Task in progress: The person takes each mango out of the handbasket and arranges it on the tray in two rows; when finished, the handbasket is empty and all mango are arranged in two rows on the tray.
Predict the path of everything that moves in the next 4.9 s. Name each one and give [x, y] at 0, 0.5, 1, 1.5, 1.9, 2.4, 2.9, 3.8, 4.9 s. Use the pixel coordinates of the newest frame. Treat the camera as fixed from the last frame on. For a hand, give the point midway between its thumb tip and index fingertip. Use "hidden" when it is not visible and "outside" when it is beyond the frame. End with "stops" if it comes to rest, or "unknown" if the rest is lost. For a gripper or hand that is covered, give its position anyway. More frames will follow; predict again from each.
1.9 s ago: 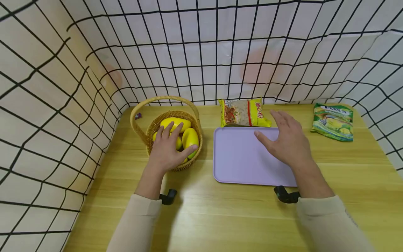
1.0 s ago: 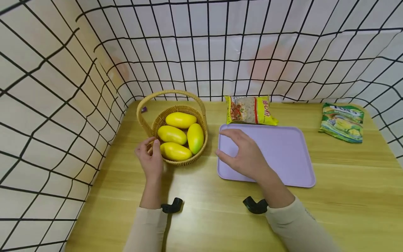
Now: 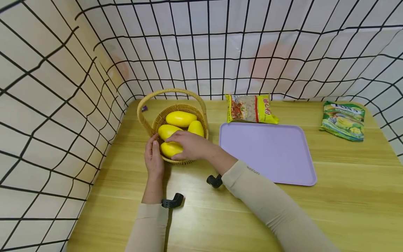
yellow mango: [174, 150] [174, 149] [174, 150] [173, 149] [176, 145] [206, 142] [236, 134] [227, 134] [228, 135]
right hand: [172, 149] [172, 150] [173, 149] [173, 149] [177, 143] [208, 133] [239, 125] [231, 125] [232, 126]

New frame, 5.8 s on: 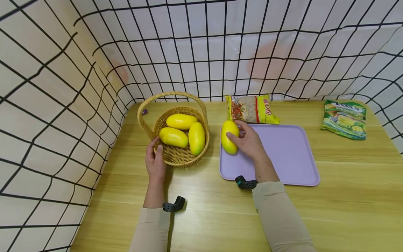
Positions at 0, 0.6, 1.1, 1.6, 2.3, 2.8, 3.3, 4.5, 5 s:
yellow mango: [174, 137] [174, 137] [174, 137] [172, 137] [171, 138] [171, 137] [171, 137] [199, 148] [231, 148]
right hand: [233, 127] [233, 127] [214, 127] [172, 139] [169, 139] [171, 138] [171, 138] [197, 150] [230, 149]

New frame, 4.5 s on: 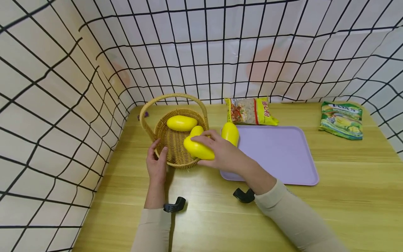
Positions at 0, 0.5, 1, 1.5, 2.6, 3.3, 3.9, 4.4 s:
yellow mango: [200, 148] [231, 148] [265, 134] [273, 135] stops
right hand: [197, 151] [230, 149] [266, 127] [276, 127] [280, 129] [283, 125] [229, 137] [191, 142]

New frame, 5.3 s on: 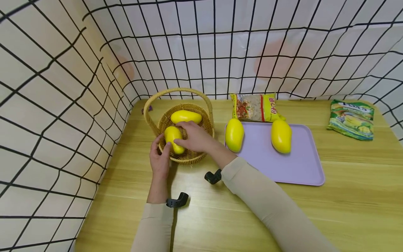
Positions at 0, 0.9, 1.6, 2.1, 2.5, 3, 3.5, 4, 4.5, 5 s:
yellow mango with green tip: [174, 140] [177, 136] [177, 136] [181, 132] [188, 135] [221, 153] [235, 161] stops
right hand: [178, 132] [177, 133] [177, 133] [180, 125] [186, 127] [216, 148] [231, 152] stops

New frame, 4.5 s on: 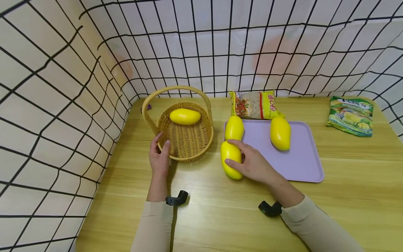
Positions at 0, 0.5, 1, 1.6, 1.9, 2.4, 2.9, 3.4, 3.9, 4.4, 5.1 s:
yellow mango with green tip: [232, 160] [232, 161] [233, 160] [222, 168] stops
right hand: [229, 151] [229, 151] [231, 149] [235, 144] [215, 132] [176, 120] [175, 116] [178, 116] [180, 115] [181, 117] [177, 113]

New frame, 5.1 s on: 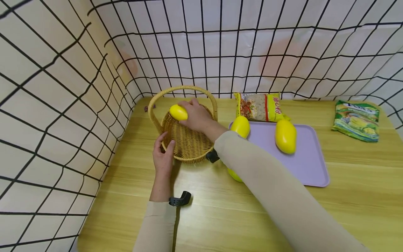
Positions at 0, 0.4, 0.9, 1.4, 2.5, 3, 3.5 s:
yellow mango: [183, 114] [180, 118] [198, 140] [241, 147] [282, 162] stops
right hand: [182, 113] [178, 117] [192, 139] [240, 142] [283, 148] stops

